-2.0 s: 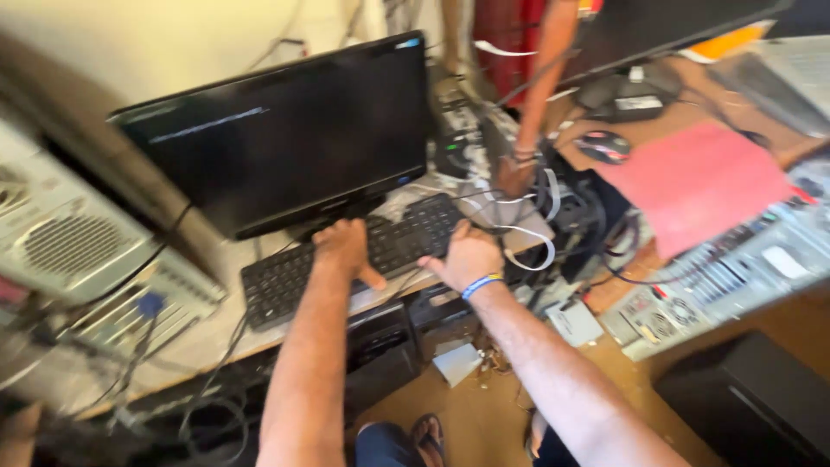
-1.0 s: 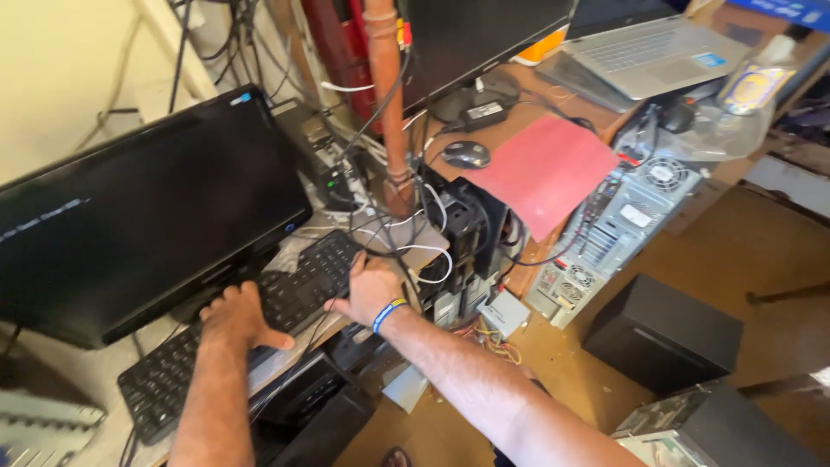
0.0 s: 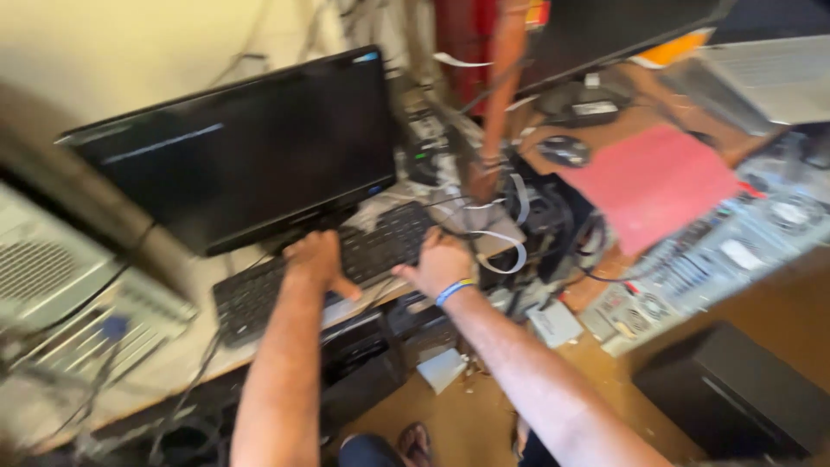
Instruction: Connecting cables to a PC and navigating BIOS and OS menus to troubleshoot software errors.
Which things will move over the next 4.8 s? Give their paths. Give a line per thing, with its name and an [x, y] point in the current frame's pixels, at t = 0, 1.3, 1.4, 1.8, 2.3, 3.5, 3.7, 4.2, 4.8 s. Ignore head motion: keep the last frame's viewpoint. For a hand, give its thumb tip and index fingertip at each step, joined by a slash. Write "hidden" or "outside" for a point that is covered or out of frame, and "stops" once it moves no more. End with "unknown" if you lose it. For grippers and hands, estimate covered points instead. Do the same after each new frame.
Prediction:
left hand: [358, 297]/[329, 249] [359, 294]/[331, 242] [362, 292]/[334, 241] [358, 289]/[335, 233] [362, 294]/[332, 238] [376, 257]/[335, 234] [374, 256]/[333, 236] [371, 398]/[356, 358] [306, 373]/[280, 350]
right hand: [394, 269]/[440, 230] [401, 268]/[438, 231] [403, 269]/[441, 236] [399, 271]/[442, 235] [403, 268]/[440, 235] [406, 276]/[409, 234] [408, 276]/[409, 239] [494, 361]/[498, 326] [538, 395]/[541, 379]

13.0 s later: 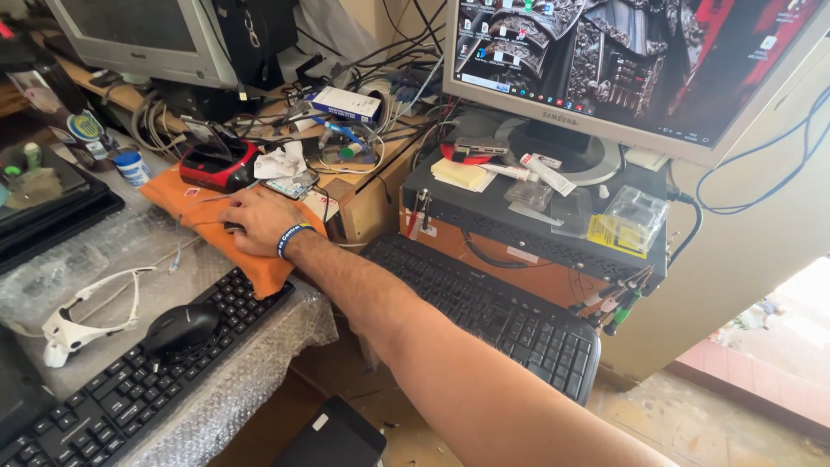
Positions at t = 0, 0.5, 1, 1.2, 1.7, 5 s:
right hand: [234, 236]/[224, 220] [232, 236]/[220, 218] [227, 233]/[213, 217] [225, 236]/[209, 221] [221, 240]/[206, 226] [232, 239]/[218, 225]

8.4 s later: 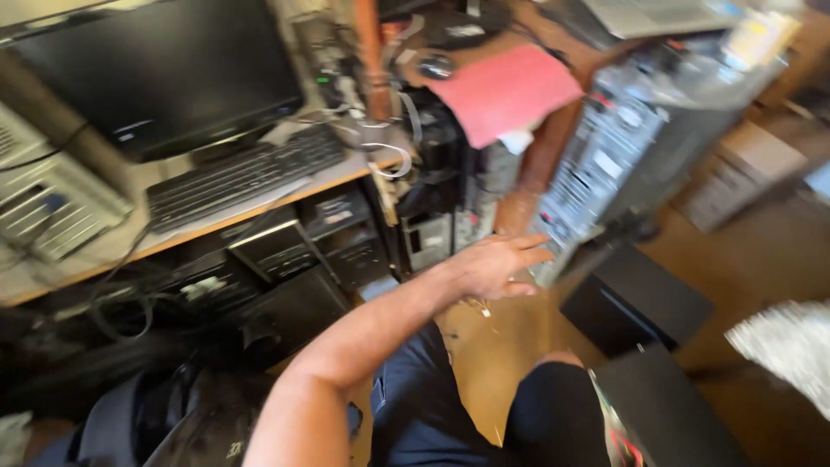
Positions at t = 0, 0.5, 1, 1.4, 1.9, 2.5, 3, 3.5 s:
left hand: [533, 292]/[552, 256] [195, 275]/[179, 248] [54, 251]/[12, 236] [69, 219]/[16, 209] [88, 221]/[14, 210] [97, 215]/[24, 206] [93, 223]/[27, 209] [113, 223]/[34, 205]

